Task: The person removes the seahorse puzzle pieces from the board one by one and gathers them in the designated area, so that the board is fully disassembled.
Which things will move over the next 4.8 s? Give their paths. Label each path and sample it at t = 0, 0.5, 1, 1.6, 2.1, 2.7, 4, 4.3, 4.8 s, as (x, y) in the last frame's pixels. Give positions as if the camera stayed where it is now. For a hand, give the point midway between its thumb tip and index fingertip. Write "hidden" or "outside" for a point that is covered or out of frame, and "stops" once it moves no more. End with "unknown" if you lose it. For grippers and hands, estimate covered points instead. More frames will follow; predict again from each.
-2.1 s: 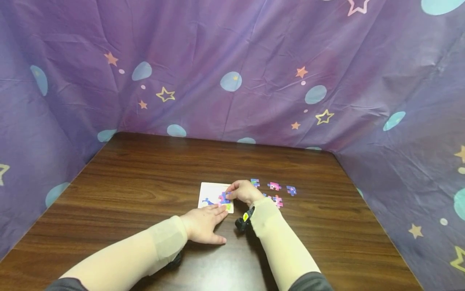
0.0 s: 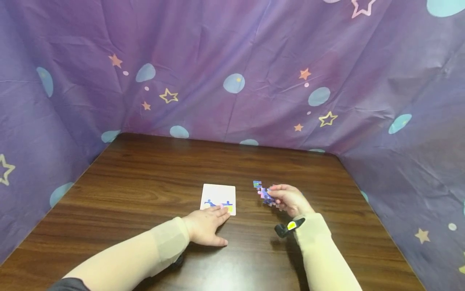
blue and pink puzzle piece: (267, 196) (295, 205) stops
right hand: (274, 190) (302, 202) (305, 204) (255, 190) (235, 198) (232, 200) (228, 200) (228, 200) (219, 203)

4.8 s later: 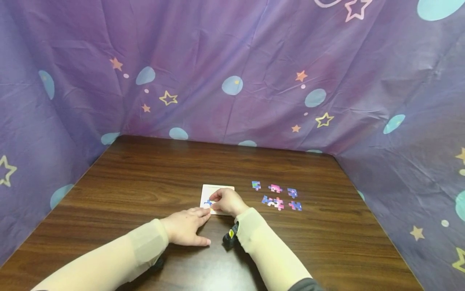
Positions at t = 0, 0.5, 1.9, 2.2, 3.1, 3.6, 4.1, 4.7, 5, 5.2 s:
blue and pale yellow corner puzzle piece: (207, 205) (207, 205) (207, 204) (207, 204) (208, 200) (210, 197) (213, 195) (233, 196) (247, 201) (252, 207)
right hand: (219, 203) (218, 203) (218, 202) (217, 202) (217, 198) (219, 195) (222, 193) (242, 193) (254, 198) (259, 203)

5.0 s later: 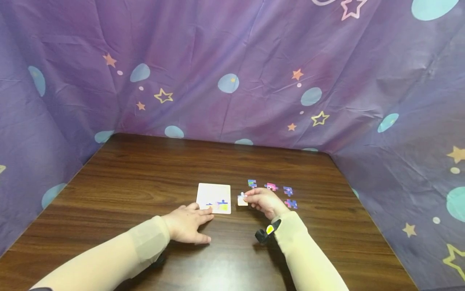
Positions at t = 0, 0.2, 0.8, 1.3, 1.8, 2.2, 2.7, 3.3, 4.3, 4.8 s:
blue and pale yellow corner puzzle piece: (243, 200) (248, 205) (261, 215) (263, 215) (264, 214) (264, 214) (264, 214) (264, 214) (264, 214) hidden
left hand: (220, 226) (220, 226) (219, 226) (220, 226) (219, 225) (220, 225) (219, 226) (221, 227) (228, 228) (231, 228)
right hand: (250, 197) (255, 202) (269, 212) (272, 212) (251, 198) (230, 196) (222, 202) stops

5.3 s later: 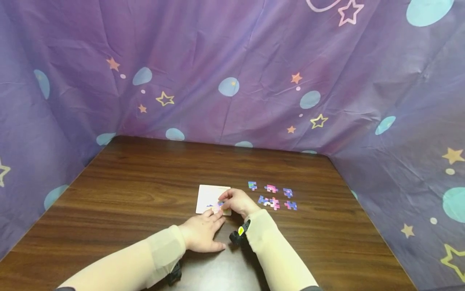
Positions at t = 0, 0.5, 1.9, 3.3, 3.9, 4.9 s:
pale pink, yellow and blue edge puzzle piece: (214, 208) (214, 208) (215, 206) (214, 206) (214, 204) (250, 196)
right hand: (228, 202) (225, 206) (227, 205) (224, 203) (225, 201) (258, 194)

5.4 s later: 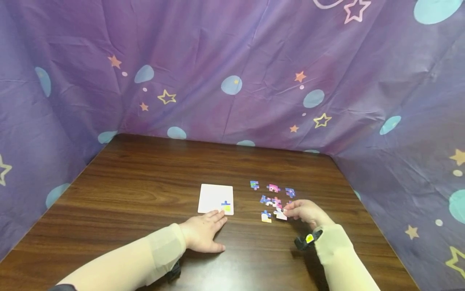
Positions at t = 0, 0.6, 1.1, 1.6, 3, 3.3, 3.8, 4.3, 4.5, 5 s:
blue and bright yellow corner puzzle piece: (227, 206) (227, 206) (227, 206) (227, 206) (227, 207) (227, 205) (225, 205) (224, 201) (225, 199) (254, 198)
right hand: (288, 211) (293, 216) (252, 200) (234, 203) (234, 205) (234, 204) (233, 202) (233, 198) (233, 196) (261, 196)

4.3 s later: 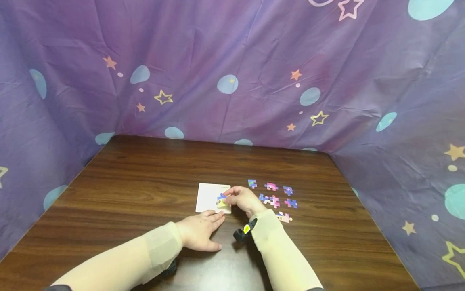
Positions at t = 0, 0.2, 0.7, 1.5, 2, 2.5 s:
blue and bright yellow corner puzzle piece: (222, 200) (222, 198) (252, 197) (305, 217) stops
right hand: (230, 197) (230, 195) (258, 194) (310, 214) stops

